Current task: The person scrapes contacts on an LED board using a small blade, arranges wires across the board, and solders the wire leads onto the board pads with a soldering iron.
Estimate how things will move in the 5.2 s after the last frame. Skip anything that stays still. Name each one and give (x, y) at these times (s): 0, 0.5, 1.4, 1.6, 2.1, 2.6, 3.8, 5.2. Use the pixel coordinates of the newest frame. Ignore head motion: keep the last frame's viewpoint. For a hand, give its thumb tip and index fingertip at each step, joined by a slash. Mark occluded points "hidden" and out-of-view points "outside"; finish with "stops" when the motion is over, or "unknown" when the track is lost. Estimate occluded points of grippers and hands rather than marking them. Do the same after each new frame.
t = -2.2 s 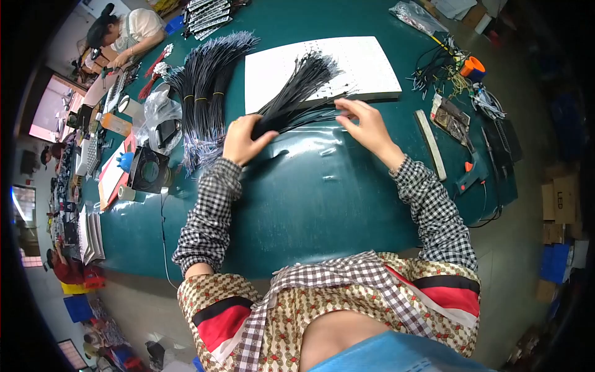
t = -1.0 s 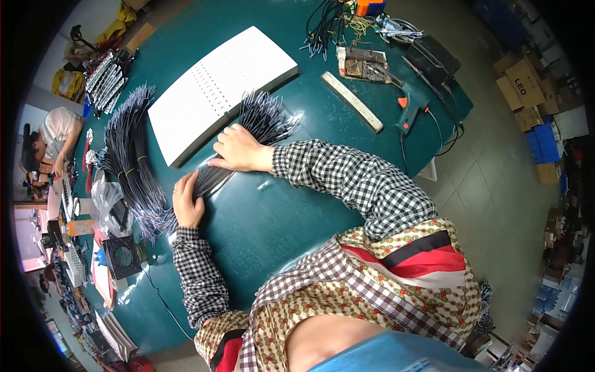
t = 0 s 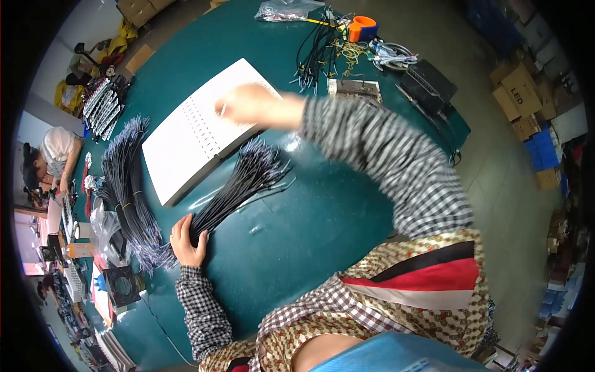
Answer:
loose bundle of black wires: (228, 195) (234, 209) (231, 206) (216, 233) stops
small blade with white handle: hidden hidden outside (243, 25) (117, 195) (114, 230) (129, 157) (152, 118)
left hand: (204, 232)/(189, 216) (198, 149)/(188, 143) (162, 212)/(153, 201) (125, 244)/(117, 238) (119, 264)/(117, 258) (123, 255)/(119, 254) (129, 190)/(126, 191) (145, 147)/(139, 147)
right hand: (224, 118)/(219, 113) (298, 12)/(301, 13) (269, 3)/(272, 8) (241, 25)/(241, 29) (118, 209)/(121, 183) (112, 235)/(115, 230) (129, 158)/(128, 162) (152, 118)/(148, 122)

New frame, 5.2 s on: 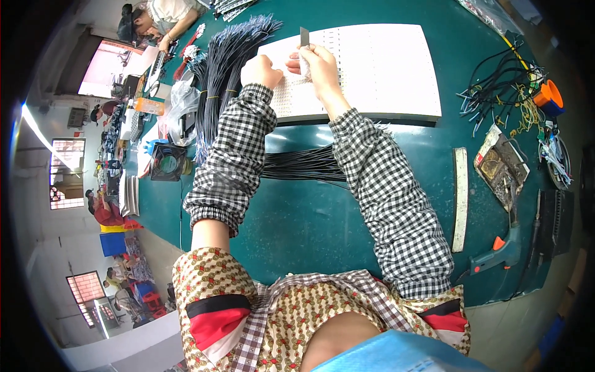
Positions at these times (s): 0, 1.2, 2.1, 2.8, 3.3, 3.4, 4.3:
small blade with white handle: (305, 48) (224, 89) (180, 101) (198, 90) (185, 99) (188, 95) (288, 51)
left hand: (277, 72)/(268, 67) (210, 126)/(207, 123) (185, 120)/(185, 119) (199, 102)/(198, 104) (189, 102)/(190, 105) (188, 112)/(190, 116) (210, 159)/(211, 147)
right hand: (304, 48)/(296, 49) (219, 89)/(222, 90) (179, 101)/(181, 103) (201, 94)/(202, 88) (190, 99)/(191, 95) (190, 100)/(192, 95) (286, 56)/(293, 49)

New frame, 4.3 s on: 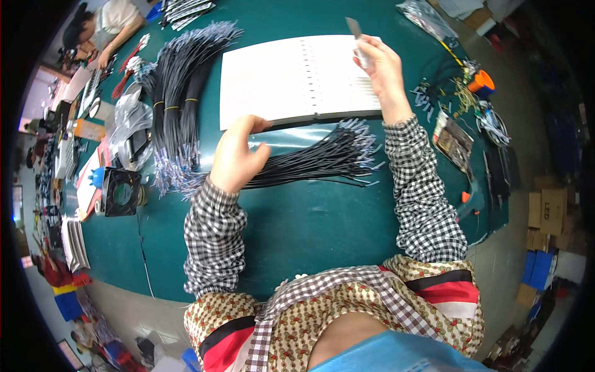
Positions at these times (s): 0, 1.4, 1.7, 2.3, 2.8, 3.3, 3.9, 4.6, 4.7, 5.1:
small blade with white handle: (359, 39) (453, 83) (451, 88) (458, 94) (447, 96) (397, 44) (359, 49) (362, 53) (354, 53) (358, 58)
left hand: (262, 144)/(265, 126) (429, 85)/(418, 81) (435, 94)/(428, 91) (435, 106)/(431, 102) (426, 117)/(413, 111) (394, 71)/(389, 71) (366, 62)/(364, 61) (359, 65)/(358, 62) (357, 66)/(356, 63) (366, 73)/(367, 70)
right hand: (361, 43)/(359, 39) (460, 85)/(456, 82) (458, 90)/(453, 88) (464, 95)/(459, 92) (457, 101)/(449, 96) (404, 49)/(402, 42) (366, 48)/(365, 46) (364, 53)/(363, 50) (358, 52)/(357, 49) (363, 57)/(363, 55)

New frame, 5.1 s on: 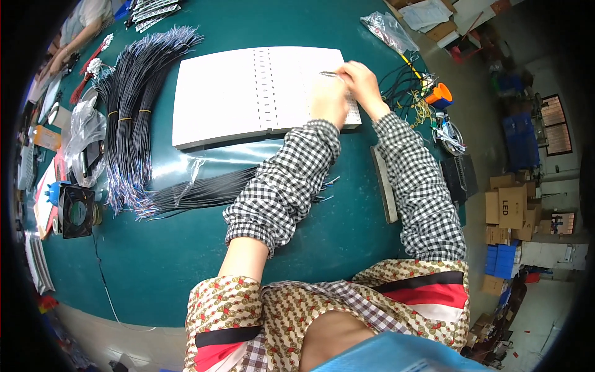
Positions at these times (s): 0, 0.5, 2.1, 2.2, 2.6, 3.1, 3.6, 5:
loose bundle of black wires: (226, 188) (226, 188) (226, 188) (226, 188) (226, 188) (226, 188) (231, 203) (184, 213)
stack of white LED boards: (266, 91) (266, 91) (266, 91) (266, 91) (267, 89) (276, 88) (250, 118) (250, 118)
small blade with white handle: (333, 74) (417, 86) hidden hidden hidden hidden (360, 198) (360, 198)
strip of clear tape: hidden (354, 162) (342, 165) stops
left hand: (342, 93)/(343, 90) (377, 170)/(377, 169) (198, 138)/(191, 121) (187, 124)/(179, 106) (178, 60)/(178, 62) (216, 40)/(209, 35) (229, 275)/(216, 245) (158, 296)/(154, 291)
right hand: (340, 75)/(340, 72) (419, 87)/(418, 81) (310, 76)/(313, 73) (309, 76)/(312, 72) (309, 59)/(313, 57) (312, 37)/(315, 32) (302, 239)/(293, 207) (196, 290)/(182, 289)

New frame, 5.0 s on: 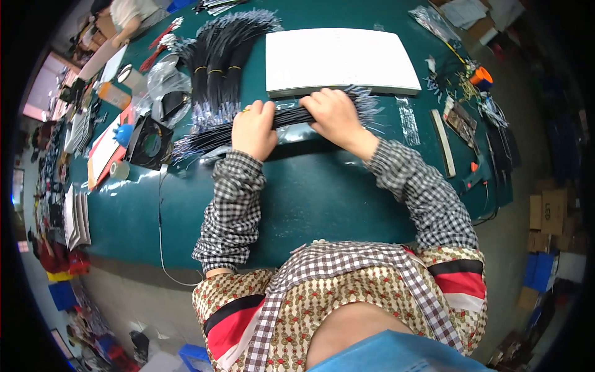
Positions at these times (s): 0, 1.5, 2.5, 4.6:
loose bundle of black wires: (284, 117) (306, 77) stops
stack of white LED boards: (342, 59) (347, 58) (360, 54) (428, 127)
left hand: (267, 129)/(269, 114) (283, 58)/(274, 70) (303, 51)/(287, 62) (369, 45)/(338, 77)
right hand: (314, 120)/(306, 107) (408, 56)/(413, 67) (422, 54)/(426, 62) (537, 107)/(527, 124)

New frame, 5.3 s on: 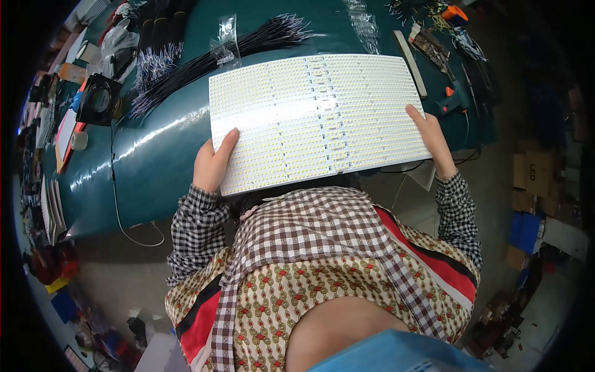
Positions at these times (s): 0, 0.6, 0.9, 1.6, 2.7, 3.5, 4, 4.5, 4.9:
stack of white LED boards: (321, 116) (315, 109) (319, 108) (320, 109) (303, 100) (299, 98) outside stops
strip of clear tape: (226, 42) (226, 42) (226, 42) (226, 42) (214, 32) outside outside (444, 101) (369, 140)
strip of clear tape: (363, 25) (363, 25) (363, 25) (363, 25) (363, 25) (355, 25) outside (422, 153) (370, 146)
left hand: (231, 132)/(232, 139) (226, 106)/(227, 120) (229, 111)/(221, 132) (231, 116)/(217, 146) (215, 74)/(193, 70) (201, 88)/(193, 87) (226, 42)/(179, 7) (405, 95)/(411, 93) (375, 102)/(385, 128)
right hand: (407, 107)/(401, 117) (400, 87)/(396, 96) (400, 92)/(397, 106) (398, 96)/(418, 119) (217, 35)/(216, 30) (346, 21)/outside outside (446, 106)/(461, 80) (369, 159)/(381, 134)

